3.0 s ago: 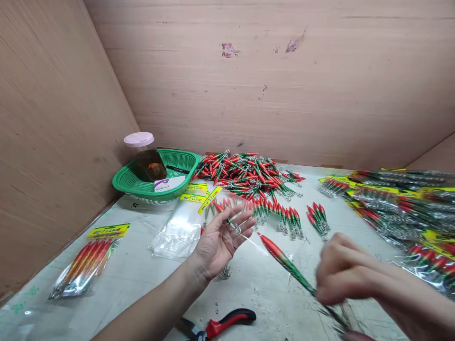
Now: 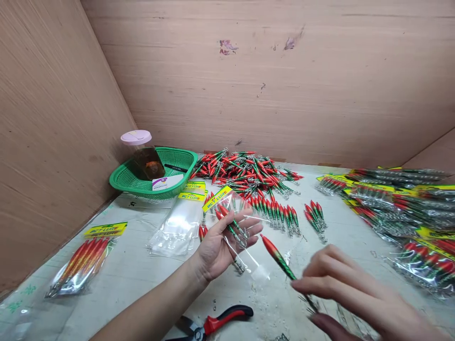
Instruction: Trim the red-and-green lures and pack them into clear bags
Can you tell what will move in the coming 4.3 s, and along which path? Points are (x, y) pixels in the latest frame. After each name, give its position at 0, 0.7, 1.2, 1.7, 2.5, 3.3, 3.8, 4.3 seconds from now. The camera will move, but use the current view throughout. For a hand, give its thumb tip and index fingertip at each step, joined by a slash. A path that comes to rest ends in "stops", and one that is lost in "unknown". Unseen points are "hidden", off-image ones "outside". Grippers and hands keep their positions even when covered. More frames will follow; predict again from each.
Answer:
clear bag with yellow header: (235, 230) (237, 233) (226, 225) (234, 230) (237, 231) (214, 208) (234, 228) (235, 229)
red-and-green lure: (229, 227) (232, 235) (220, 224) (227, 231) (228, 236) (209, 212) (227, 232) (227, 233)
red-and-green lure: (235, 224) (237, 230) (225, 220) (232, 227) (234, 232) (212, 207) (232, 229) (233, 230)
red-and-green lure: hidden (242, 225) (230, 216) (237, 223) (239, 228) (216, 204) (238, 225) (239, 226)
red-and-green lure: hidden hidden hidden hidden (246, 226) (220, 200) (242, 220) (243, 221)
red-and-green lure: hidden (207, 235) (207, 235) (207, 235) (207, 235) (246, 251) (276, 250) (276, 275)
left hand: (235, 213)/(250, 212) (240, 219)/(254, 216) (227, 207)/(239, 201) (236, 215)/(247, 210) (240, 219)/(252, 216) (216, 198)/(227, 190) (239, 218)/(249, 211) (240, 219)/(250, 213)

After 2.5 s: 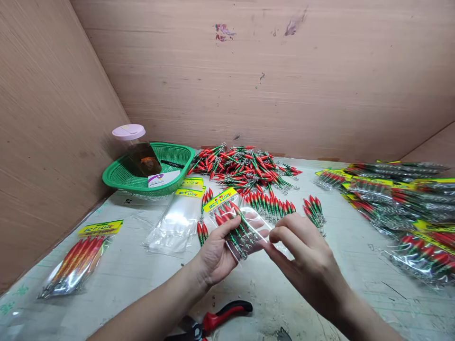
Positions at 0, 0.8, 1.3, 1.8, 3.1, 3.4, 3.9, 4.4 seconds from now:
clear bag with yellow header: (236, 227) (213, 205) (233, 225) (234, 225) (243, 231) (250, 239) (269, 264) (274, 262)
red-and-green lure: (227, 233) (208, 208) (226, 229) (226, 230) (234, 240) (240, 247) (257, 255) (264, 259)
red-and-green lure: (233, 228) (211, 204) (231, 225) (232, 226) (239, 236) (246, 244) (262, 255) (269, 260)
red-and-green lure: (238, 224) (215, 200) (237, 222) (238, 222) (245, 233) (252, 241) (268, 255) (276, 260)
red-and-green lure: (246, 223) (219, 196) (242, 216) (242, 218) (250, 228) (257, 237) (273, 255) (281, 260)
red-and-green lure: (205, 231) (246, 248) (277, 249) (277, 275) (262, 228) (265, 235) (280, 256) (289, 261)
left hand: (240, 215)/(252, 212) (214, 194)/(225, 186) (238, 214)/(249, 207) (239, 215)/(250, 209) (248, 223)/(261, 221) (256, 234)/(268, 235) (281, 309)/(272, 261) (284, 319)/(276, 257)
right hand: (273, 238)/(278, 248) (263, 273)/(255, 273) (299, 286)/(291, 291) (304, 319)/(300, 330) (287, 251)/(291, 260) (287, 259)/(283, 268) (297, 286)/(295, 299) (267, 318)/(272, 327)

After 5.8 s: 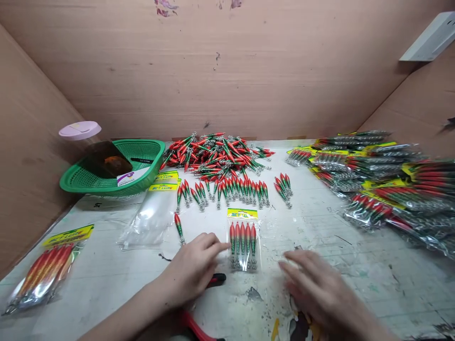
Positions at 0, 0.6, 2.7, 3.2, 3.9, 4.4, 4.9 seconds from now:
clear bag with yellow header: (243, 241) (249, 243) (358, 140) hidden hidden hidden hidden
clear bag with yellow header: hidden hidden hidden (160, 203) (151, 215) (153, 197) (187, 199)
red-and-green lure: (179, 228) (179, 228) (179, 228) (179, 228) (179, 228) (179, 228) (215, 229)
left hand: (218, 264)/(234, 250) (234, 285)/(242, 301) unknown
right hand: (295, 276)/(283, 263) (281, 291)/(267, 289) (353, 141)/(357, 137) (318, 159)/(326, 151) (295, 239)/(292, 229) (190, 246)/(176, 245) (233, 253)/(218, 254)

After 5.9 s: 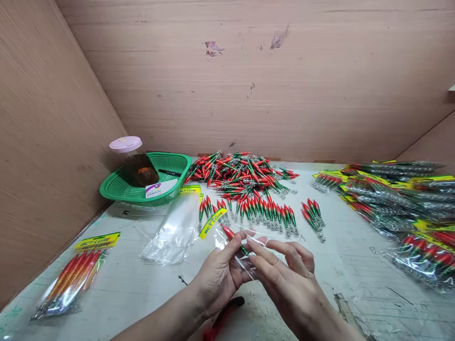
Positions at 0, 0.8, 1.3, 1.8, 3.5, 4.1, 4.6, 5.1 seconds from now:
clear bag with yellow header: (233, 242) (230, 251) (234, 248) (238, 253) (240, 254) stops
red-and-green lure: (237, 243) (227, 246) (229, 246) (234, 251) (234, 253) (231, 257) (232, 259) (237, 261)
red-and-green lure: hidden hidden (310, 219) hidden (238, 248) (236, 253) (237, 253) (241, 254)
red-and-green lure: hidden hidden hidden hidden (264, 276) (242, 250) (244, 248) (248, 249)
left hand: (240, 233)/(251, 234) (236, 234)/(246, 230) (234, 231)/(249, 229) (239, 234)/(255, 233) (239, 235)/(250, 228) (242, 240)/(255, 236) (249, 247)/(248, 233) (252, 250)/(250, 236)
right hand: (267, 272)/(252, 257) (303, 244)/(292, 235) (323, 238)/(316, 239) unknown

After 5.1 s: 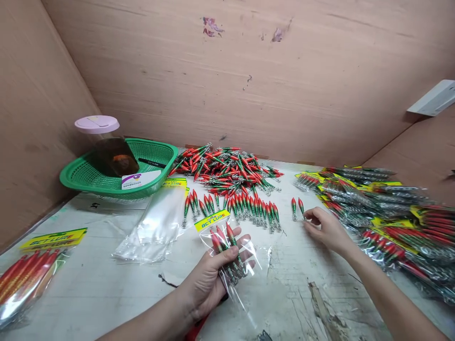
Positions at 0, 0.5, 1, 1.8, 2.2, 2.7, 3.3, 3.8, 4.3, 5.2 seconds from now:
red-and-green lure: (294, 208) (288, 236) (280, 232) (280, 232) (280, 232) (285, 232) (255, 263) (244, 252) (242, 250) (239, 244)
left hand: (240, 246)/(237, 232) (230, 236)/(237, 229) (230, 238)/(234, 225) (232, 243)/(238, 230) (229, 238)/(238, 230) (229, 237)/(235, 230) (234, 241)/(239, 234) stops
right hand: (302, 221)/(305, 220) (297, 253)/(292, 249) (260, 270)/(249, 258) (265, 260)/(258, 251) (286, 262)/(278, 250) (292, 253)/(285, 249) (285, 293)/(268, 287) (271, 280)/(267, 278) (273, 276)/(270, 274) (304, 244)/(301, 239)

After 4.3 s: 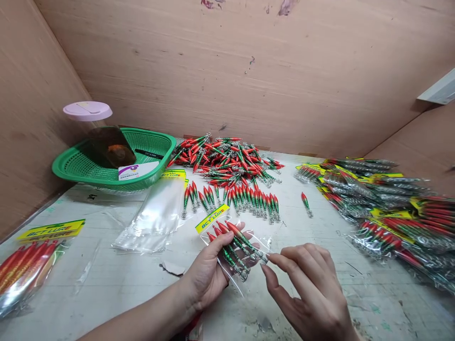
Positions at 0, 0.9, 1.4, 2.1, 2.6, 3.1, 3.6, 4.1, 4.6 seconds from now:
clear bag with yellow header: (230, 246) (231, 245) (232, 245) (233, 245) (233, 247) (234, 247) (235, 249) (237, 251) (248, 264)
red-and-green lure: (223, 252) (223, 250) (222, 251) (223, 250) (223, 252) (223, 254) (225, 256) (228, 257) (237, 260)
red-and-green lure: (228, 245) (229, 245) (228, 245) (229, 247) (229, 248) (230, 250) (232, 252) (235, 253) (243, 259)
red-and-green lure: (233, 241) (234, 239) (234, 240) (235, 243) (235, 244) (236, 246) (237, 248) (240, 250) (249, 257)
red-and-green lure: (244, 240) (239, 235) (240, 235) (241, 237) (241, 239) (241, 241) (243, 243) (246, 246) (257, 256)
red-and-green lure: (306, 203) (306, 203) (312, 205) (257, 250) (257, 252) (255, 251) (256, 251) (256, 248) (264, 257)
left hand: (234, 232)/(239, 223) (234, 230)/(241, 224) (233, 231)/(240, 227) (235, 232)/(243, 226) (236, 232)/(245, 228) (239, 237)/(247, 232) (241, 238)/(250, 235) (244, 241)/(253, 239) (262, 274)/(264, 262)
right hand: (274, 265)/(272, 263) (305, 234)/(302, 229) (313, 219)/(309, 217) (292, 298)/(273, 281) (292, 300)/(275, 287) (290, 297)/(276, 291) (288, 292)/(280, 281) (287, 282)/(280, 283) (287, 296)/(283, 306)

